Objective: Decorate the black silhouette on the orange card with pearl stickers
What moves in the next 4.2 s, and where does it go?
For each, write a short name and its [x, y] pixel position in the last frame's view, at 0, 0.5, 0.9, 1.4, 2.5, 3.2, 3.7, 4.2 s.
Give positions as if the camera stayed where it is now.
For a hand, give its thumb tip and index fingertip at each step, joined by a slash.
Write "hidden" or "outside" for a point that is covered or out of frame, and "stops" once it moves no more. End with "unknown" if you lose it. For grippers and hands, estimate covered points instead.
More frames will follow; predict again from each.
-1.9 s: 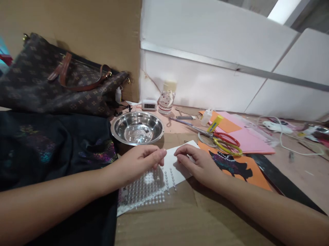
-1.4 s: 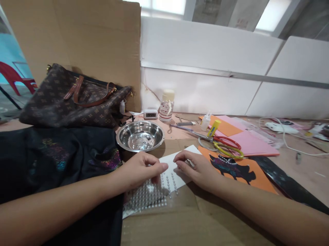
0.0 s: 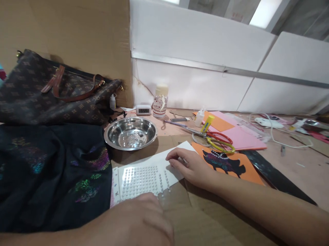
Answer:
left hand: outside outside outside outside [184, 214]/[181, 244] unknown

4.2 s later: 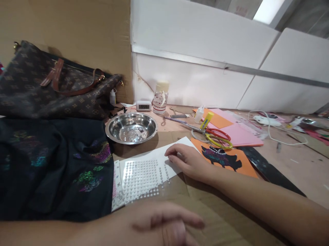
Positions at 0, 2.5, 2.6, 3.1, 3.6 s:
left hand: [175, 202]/[187, 213] [178, 214]/[191, 226] [182, 195]/[186, 200] [180, 182]/[176, 174] [169, 160]/[167, 153]

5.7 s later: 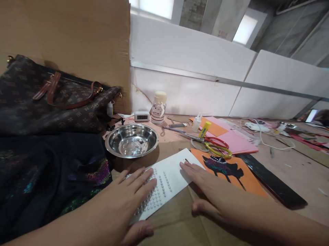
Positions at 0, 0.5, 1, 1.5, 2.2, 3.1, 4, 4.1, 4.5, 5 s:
small metal tweezers: hidden [186, 150] [185, 150] [179, 164] [163, 196] [163, 197] [164, 188] [165, 188] [164, 189] [165, 191]
left hand: [150, 231]/[158, 185] [141, 206]/[155, 183] [149, 201]/[156, 183] [152, 200]/[154, 184] [154, 196]/[154, 185] [154, 196]/[154, 185] [151, 193]/[154, 198] [151, 196]/[155, 203] [150, 201]/[159, 205] [149, 203]/[160, 205]
right hand: [192, 210]/[181, 170] [202, 163]/[192, 153] [190, 149]/[186, 148] [186, 161]/[180, 162] [174, 191]/[169, 199] [174, 189]/[169, 199] [175, 183]/[172, 194] [175, 184]/[172, 194] [173, 187]/[169, 191] [175, 185]/[171, 195]

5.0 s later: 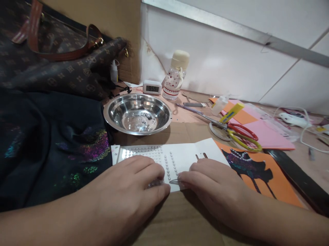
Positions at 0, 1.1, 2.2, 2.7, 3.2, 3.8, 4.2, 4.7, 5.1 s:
small metal tweezers: [175, 182] [175, 180] [176, 183] [175, 180] [175, 179] [177, 176] [176, 179] [175, 175] [177, 168]
left hand: [155, 192]/[168, 196] [157, 190]/[169, 195] [155, 193]/[164, 200] [156, 193]/[170, 194] [158, 192]/[166, 199] [157, 194]/[168, 198] [157, 194]/[166, 199] [158, 193]/[169, 197] [160, 196]/[164, 204]
right hand: [190, 177]/[182, 186] [193, 181]/[183, 185] [187, 181]/[182, 187] [185, 177]/[182, 184] [191, 177]/[183, 185] [188, 176]/[185, 180] [187, 178]/[184, 181] [186, 175]/[183, 182] [183, 168]/[180, 171]

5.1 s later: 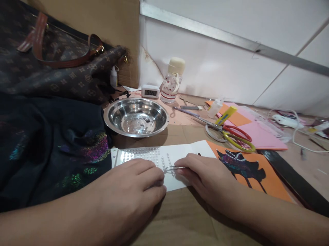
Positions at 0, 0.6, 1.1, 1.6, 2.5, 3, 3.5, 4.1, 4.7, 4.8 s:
small metal tweezers: [174, 169] [174, 169] [182, 148] [187, 138] stops
left hand: [157, 195]/[161, 203] [159, 192]/[160, 204] [158, 192]/[161, 204] [154, 181]/[162, 171] [156, 187]/[160, 163] [157, 187]/[159, 165] stops
right hand: [180, 168]/[177, 171] [182, 167]/[179, 170] [194, 149]/[182, 148] [232, 133]/[224, 128] [200, 171]/[194, 172] [174, 185]/[170, 189] [173, 186]/[174, 193] [172, 172]/[170, 173] [173, 183]/[170, 187] [174, 185]/[171, 189]

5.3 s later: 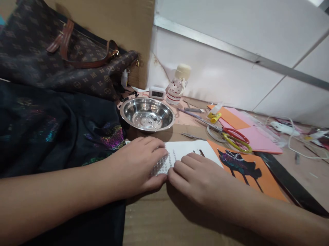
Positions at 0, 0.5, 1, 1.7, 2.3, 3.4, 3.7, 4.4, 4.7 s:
small metal tweezers: [191, 137] [191, 137] [191, 137] [176, 168] [179, 170] [177, 173] stops
right hand: [175, 179]/[176, 182] [177, 166]/[175, 170] [198, 135]/[192, 135] [188, 164]/[177, 166] [188, 168]/[180, 171] [189, 172]/[185, 178] [190, 173]/[186, 180] [186, 172]/[184, 176] [188, 172]/[183, 178]

